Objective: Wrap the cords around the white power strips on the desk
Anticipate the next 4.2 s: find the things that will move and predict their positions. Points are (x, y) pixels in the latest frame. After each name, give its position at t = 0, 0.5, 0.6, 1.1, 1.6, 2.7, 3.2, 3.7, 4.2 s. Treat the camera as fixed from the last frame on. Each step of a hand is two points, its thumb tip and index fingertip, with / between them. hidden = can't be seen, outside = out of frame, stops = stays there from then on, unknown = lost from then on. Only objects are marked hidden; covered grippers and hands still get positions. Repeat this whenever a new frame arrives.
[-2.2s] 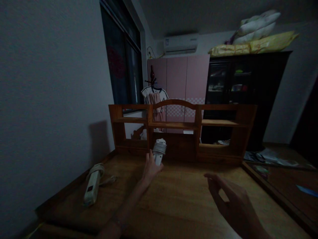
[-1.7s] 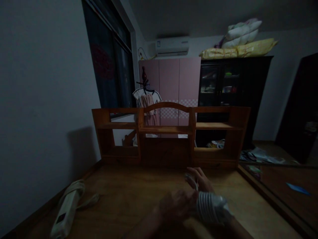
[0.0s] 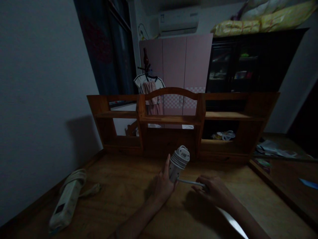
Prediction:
white power strip with grey cord: (177, 166) (174, 166) (172, 165) (179, 170) (199, 191) (194, 182) (199, 187) (169, 168) (164, 165)
left hand: (176, 180)/(167, 157) (177, 176)/(165, 159) (177, 174)/(164, 158) (181, 185)/(168, 158) (189, 205)/(195, 179) (186, 199)/(184, 169) (188, 205)/(196, 182) (174, 175)/(161, 159) (171, 169)/(163, 163)
right hand: (196, 188)/(198, 189) (194, 189)/(200, 194) (193, 188)/(197, 194) (189, 193)/(194, 202) (221, 165)/(221, 172) (209, 182)/(205, 181) (221, 165)/(222, 165) (206, 172)/(206, 171) (193, 213)/(187, 209)

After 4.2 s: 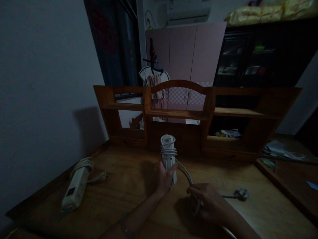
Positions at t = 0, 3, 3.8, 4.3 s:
white power strip with grey cord: (168, 158) (201, 180) (170, 156) (208, 195)
left hand: (176, 162)/(167, 156) (192, 192)/(187, 162) (177, 165)/(162, 149) (194, 205)/(194, 173)
right hand: (197, 205)/(191, 201) (210, 167)/(204, 166) (200, 190)/(199, 191) (212, 174)/(208, 169)

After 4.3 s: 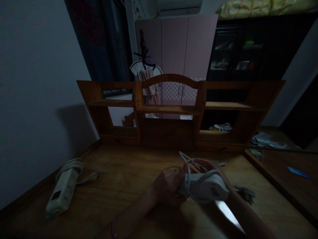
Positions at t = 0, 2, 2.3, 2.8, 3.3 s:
white power strip with grey cord: (200, 186) (195, 174) (178, 156) (162, 154) (164, 155)
left hand: (187, 197)/(186, 166) (188, 190)/(182, 159) (177, 169)/(168, 147) (167, 156)/(161, 150) (170, 158)/(163, 151)
right hand: (203, 167)/(200, 162) (202, 167)/(198, 153) (211, 158)/(219, 142) (205, 159)/(204, 150) (214, 155)/(212, 150)

